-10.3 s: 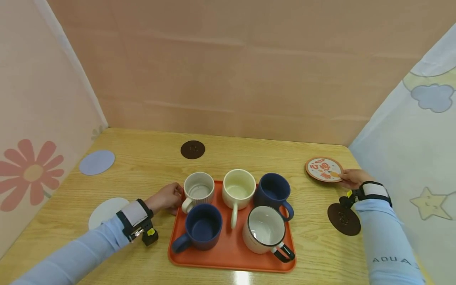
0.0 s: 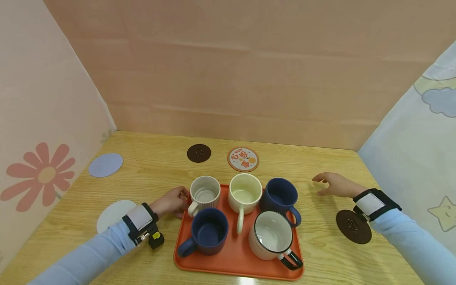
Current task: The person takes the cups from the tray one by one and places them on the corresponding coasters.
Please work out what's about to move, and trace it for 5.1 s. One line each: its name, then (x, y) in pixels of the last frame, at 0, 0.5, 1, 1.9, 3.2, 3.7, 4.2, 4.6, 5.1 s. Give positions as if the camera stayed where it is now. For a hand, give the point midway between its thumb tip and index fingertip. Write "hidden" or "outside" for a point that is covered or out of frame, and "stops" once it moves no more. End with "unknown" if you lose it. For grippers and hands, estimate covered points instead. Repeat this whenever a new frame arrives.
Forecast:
round dark brown coaster: (353, 226) (353, 226) (353, 226) (353, 226) (351, 224) (343, 216) (333, 203) (328, 198) (320, 190)
right hand: (320, 189) (329, 194) (339, 202) (352, 218) (352, 223) (346, 218) (338, 206) (333, 200) (325, 193)

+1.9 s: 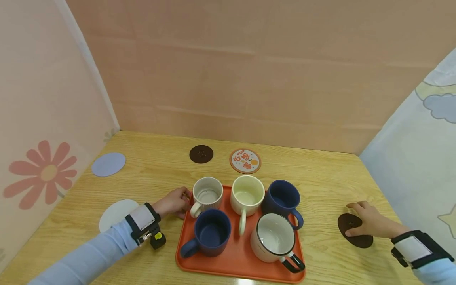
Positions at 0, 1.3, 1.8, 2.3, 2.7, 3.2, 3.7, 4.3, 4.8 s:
round dark brown coaster: (354, 230) (352, 227) (345, 220) (335, 206) (330, 201) (322, 193) (315, 188) (305, 182) (298, 177)
right hand: (354, 222) (354, 226) (348, 222) (340, 209) (335, 203) (326, 196) (319, 190) (310, 182) (303, 178)

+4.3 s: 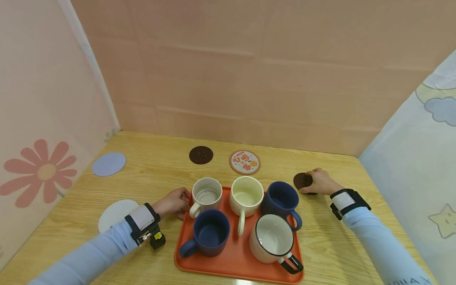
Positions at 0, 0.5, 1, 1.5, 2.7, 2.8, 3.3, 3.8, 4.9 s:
round dark brown coaster: (304, 183) (297, 178) (293, 175) (289, 171) stops
right hand: (309, 184) (302, 179) (297, 176) (293, 172) (293, 163) (294, 163) (296, 172) (302, 181) (309, 202)

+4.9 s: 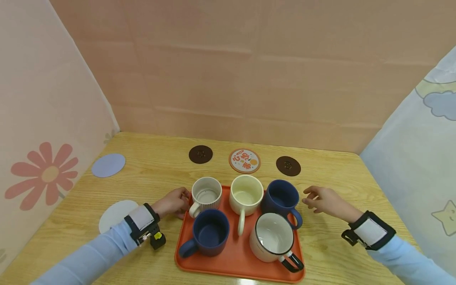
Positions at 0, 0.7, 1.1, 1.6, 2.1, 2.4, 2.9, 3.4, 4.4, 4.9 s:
left hand: (192, 205) (192, 205) (192, 206) (192, 206) (192, 206) (191, 201) (194, 180) (192, 168) (193, 156) (195, 154)
right hand: (308, 200) (303, 214) (300, 218) (296, 222) stops

